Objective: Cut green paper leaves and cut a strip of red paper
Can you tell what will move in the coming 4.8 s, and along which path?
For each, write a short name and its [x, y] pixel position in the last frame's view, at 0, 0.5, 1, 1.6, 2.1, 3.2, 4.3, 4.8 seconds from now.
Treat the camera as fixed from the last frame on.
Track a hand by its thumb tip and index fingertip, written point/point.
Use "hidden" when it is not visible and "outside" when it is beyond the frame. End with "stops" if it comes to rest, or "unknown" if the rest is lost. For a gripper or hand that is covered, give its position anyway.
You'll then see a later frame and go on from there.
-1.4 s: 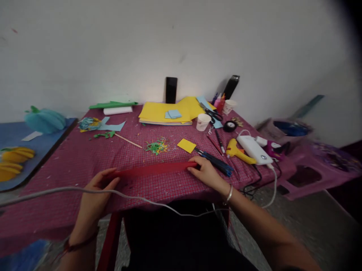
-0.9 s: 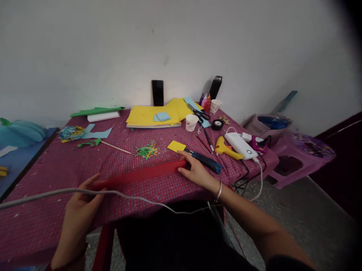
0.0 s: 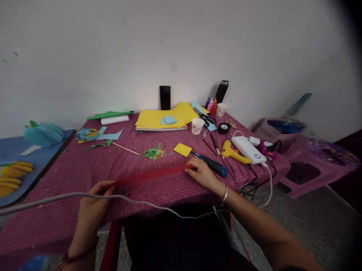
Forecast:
left hand: [115, 186]/[115, 183] [115, 184]/[112, 178] [116, 185]/[114, 179] [116, 186]/[114, 180] [116, 185]/[114, 180] [115, 186]/[114, 184] [116, 200]/[121, 194] [122, 189]/[122, 178]
right hand: [185, 169]/[186, 171] [186, 171]/[185, 169] [185, 170]/[185, 170] [185, 170]/[185, 171] [185, 170]/[185, 171] [185, 170]/[186, 172] [187, 166]/[185, 154] [186, 165]/[180, 157]

